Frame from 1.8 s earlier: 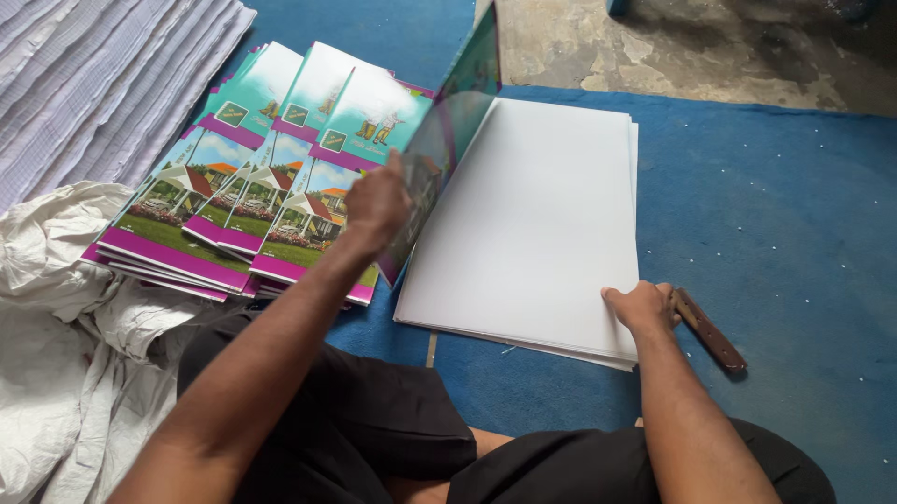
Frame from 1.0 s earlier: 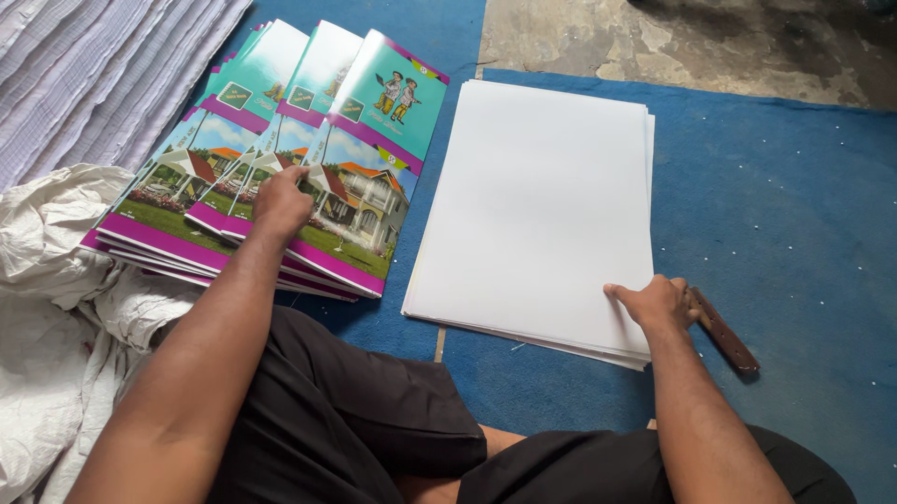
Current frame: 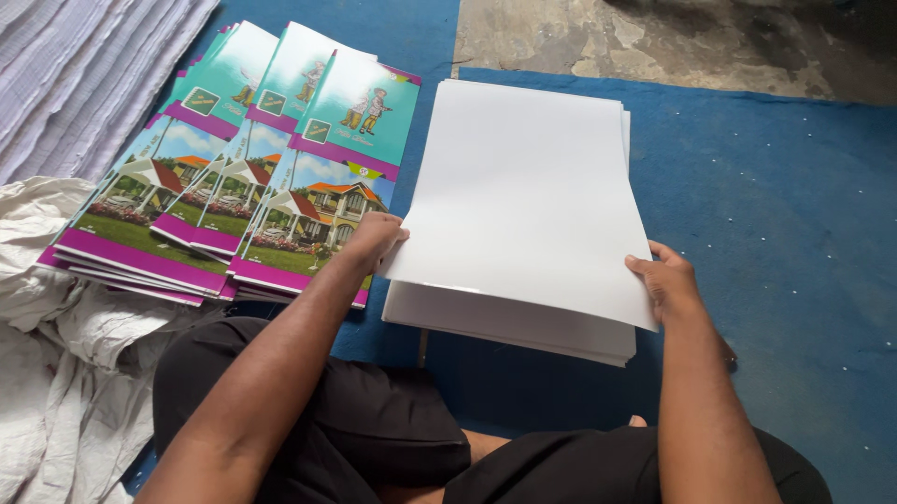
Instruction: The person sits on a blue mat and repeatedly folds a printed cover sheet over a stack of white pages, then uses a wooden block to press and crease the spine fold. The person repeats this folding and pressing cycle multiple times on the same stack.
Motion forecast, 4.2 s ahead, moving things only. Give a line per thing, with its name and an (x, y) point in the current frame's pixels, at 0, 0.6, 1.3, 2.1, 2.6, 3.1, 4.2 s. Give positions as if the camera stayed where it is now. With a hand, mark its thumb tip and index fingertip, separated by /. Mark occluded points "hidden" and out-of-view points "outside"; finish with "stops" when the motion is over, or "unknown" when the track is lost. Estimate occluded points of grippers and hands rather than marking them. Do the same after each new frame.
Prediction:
printed cover sheet: (524, 199) (536, 204) (547, 180) (522, 172) (523, 179) (523, 179) (518, 174)
left hand: (408, 231)/(406, 224) (443, 247)/(437, 221) (457, 237)/(459, 226) (474, 214)/(473, 224) (469, 228)/(447, 212) (453, 219)/(450, 210) (483, 254)/(482, 204)
right hand: (630, 259)/(643, 244) (612, 230)/(635, 211) (508, 228)/(522, 206) (519, 192)/(542, 161) (507, 204)/(533, 171) (504, 209)/(531, 176) (500, 210)/(525, 180)

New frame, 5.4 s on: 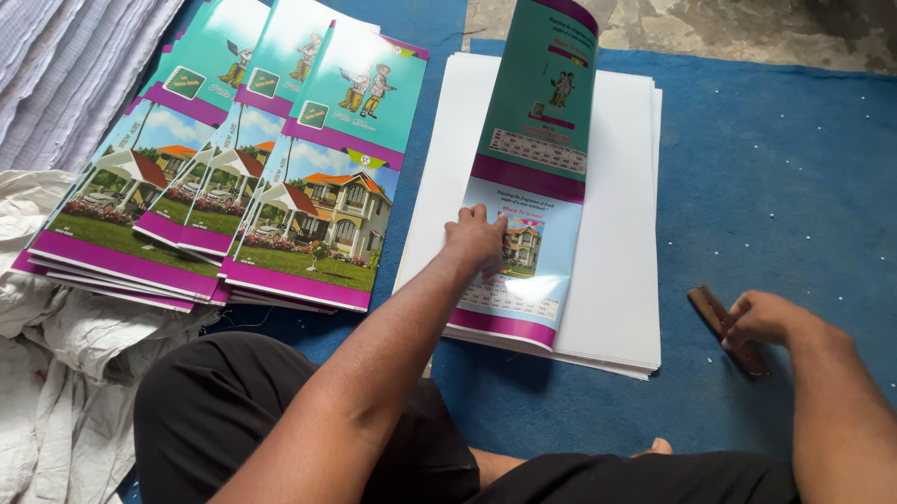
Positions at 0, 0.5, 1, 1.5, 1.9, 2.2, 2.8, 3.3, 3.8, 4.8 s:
wooden block: (726, 332) (687, 258) (570, 235) (580, 181) (588, 136) (598, 110) (603, 86) (592, 129) (581, 188) (568, 338)
left hand: (485, 279)/(505, 213) (490, 284)/(504, 214) (496, 281)/(505, 211) (499, 280)/(508, 212) (499, 265)/(507, 211) (498, 266)/(504, 211) (495, 269)/(500, 212) (501, 270)/(508, 210) (502, 281)/(512, 207) (506, 263)/(504, 222)
right hand: (732, 345)/(743, 315) (687, 272)/(686, 254) (584, 253)/(566, 226) (595, 200)/(582, 172) (603, 158)/(594, 132) (607, 133)/(610, 109) (608, 112)/(619, 88) (600, 152)/(601, 124) (593, 207)/(582, 181) (576, 329)/(562, 324)

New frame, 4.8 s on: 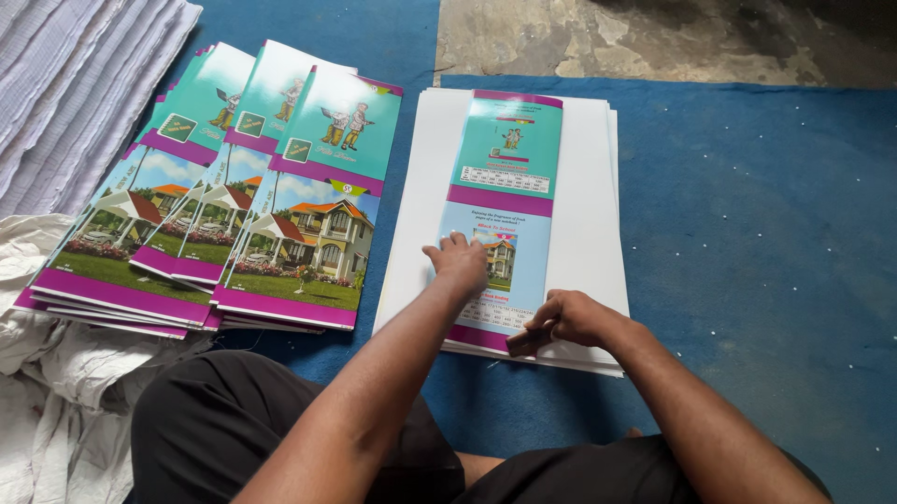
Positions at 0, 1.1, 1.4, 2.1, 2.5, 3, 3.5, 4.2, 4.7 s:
wooden block: (533, 339) (693, 321) stops
printed cover sheet: (500, 213) (480, 204) (471, 202) (398, 157) (334, 179) (323, 200) (325, 184) stops
printed cover sheet: (577, 231) (577, 231) (577, 231) (577, 231) (577, 231) (506, 238) (502, 224) (522, 229) (543, 218)
left hand: (476, 275)/(472, 238) (507, 285)/(501, 279) (495, 260)/(490, 270) (361, 194)/(357, 208) (277, 201)/(278, 217) (243, 244)/(237, 243) (373, 242)/(369, 252) (435, 277)/(431, 252) (442, 269)/(444, 244)
right hand: (543, 333)/(530, 329) (700, 314)/(710, 318) (627, 270)/(656, 261) (597, 299)/(626, 296) (594, 300)/(625, 297) (608, 278)/(619, 273) (617, 264)/(623, 260) (626, 234)/(637, 220) (566, 227)/(570, 199)

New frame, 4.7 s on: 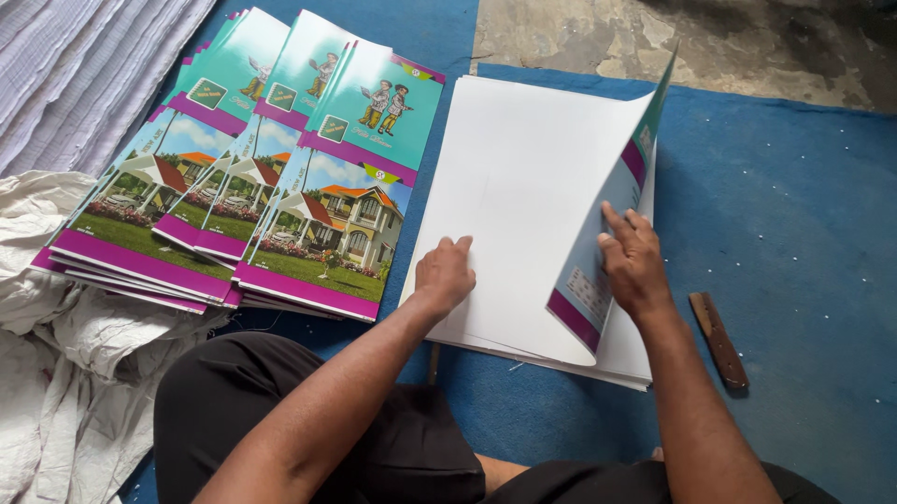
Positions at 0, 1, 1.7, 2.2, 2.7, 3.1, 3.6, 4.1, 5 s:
wooden block: (718, 340) (718, 340) (718, 340) (718, 340) (718, 340) (718, 340) (718, 340) (702, 309) (673, 250)
printed cover sheet: (596, 231) (542, 179) (543, 198) (540, 194) (541, 194) (541, 203) (544, 192) (541, 192) (534, 192)
left hand: (466, 269)/(468, 242) (489, 238)/(479, 249) (469, 248)/(460, 235) (467, 241)/(462, 231) (468, 240)/(471, 227) (493, 257)/(497, 245) (493, 277)/(498, 242) (505, 253)/(516, 231) (501, 251)/(516, 223)
right hand: (602, 236)/(606, 206) (533, 211)/(554, 179) (534, 221)/(562, 189) (531, 220)/(560, 189) (530, 220)/(559, 189) (529, 228)/(551, 200) (530, 227)/(554, 198) (597, 217)/(600, 192) (671, 266)/(676, 250)

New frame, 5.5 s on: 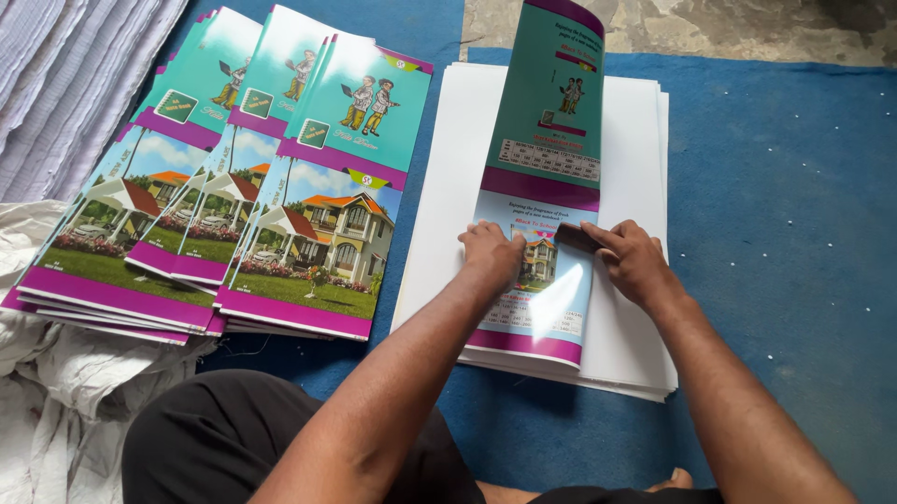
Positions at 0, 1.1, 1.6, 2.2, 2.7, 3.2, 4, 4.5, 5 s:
wooden block: (583, 239) (594, 120) (603, 91) (593, 120) (583, 173) (568, 245) (578, 355) (677, 339) (760, 371)
printed cover sheet: (541, 199) (538, 207) (535, 198) (537, 205) (535, 204) (530, 208) (532, 212) (545, 221) (533, 228)
left hand: (510, 261)/(517, 234) (503, 278)/(512, 235) (500, 279)/(508, 234) (500, 272)/(511, 234) (500, 256)/(513, 232) (499, 253)/(510, 232) (486, 276)/(509, 236) (552, 307)/(550, 256) (577, 330)/(550, 268)
right hand: (598, 255)/(582, 227) (604, 138)/(602, 114) (612, 109)/(619, 90) (603, 138)/(603, 116) (593, 183)/(588, 163) (586, 248)/(573, 231) (590, 340)/(572, 337) (669, 341)/(660, 316) (744, 345)/(747, 323)

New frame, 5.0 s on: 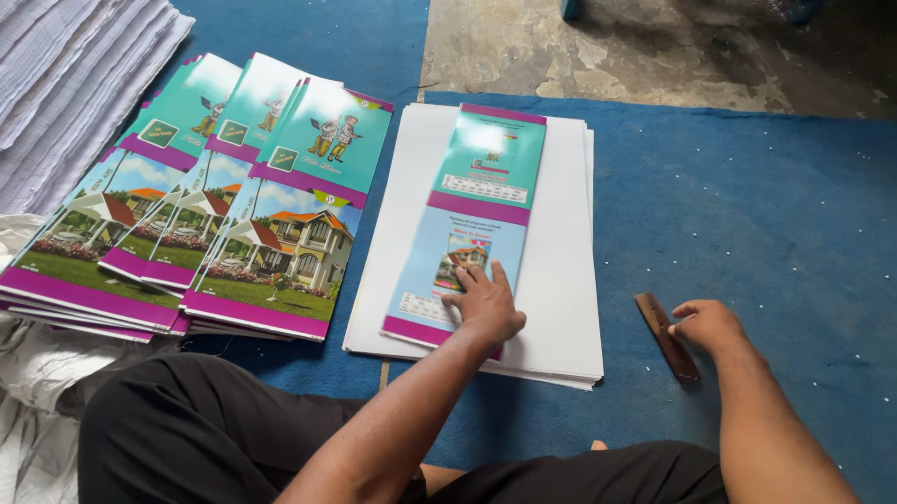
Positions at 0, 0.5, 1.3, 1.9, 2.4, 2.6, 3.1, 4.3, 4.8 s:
printed cover sheet: (474, 224) (457, 205) (369, 171) (313, 206) (309, 201) (312, 192) stops
printed cover sheet: (552, 245) (552, 245) (552, 245) (552, 245) (458, 245) (456, 231) (468, 239) (456, 166) (434, 163)
left hand: (516, 314)/(491, 261) (471, 273)/(465, 241) (309, 207)/(311, 207) (230, 247)/(224, 222) (256, 243)/(245, 223) (322, 234)/(313, 225) (395, 280)/(389, 258) (439, 235)/(437, 246) (445, 245)/(438, 251)
right hand: (671, 331)/(673, 312) (598, 308)/(628, 289) (570, 316)/(605, 313) (567, 317)/(600, 312) (586, 281)/(604, 277) (593, 270)/(602, 264) (605, 277)/(626, 253) (467, 245)/(475, 218) (480, 215)/(506, 176)

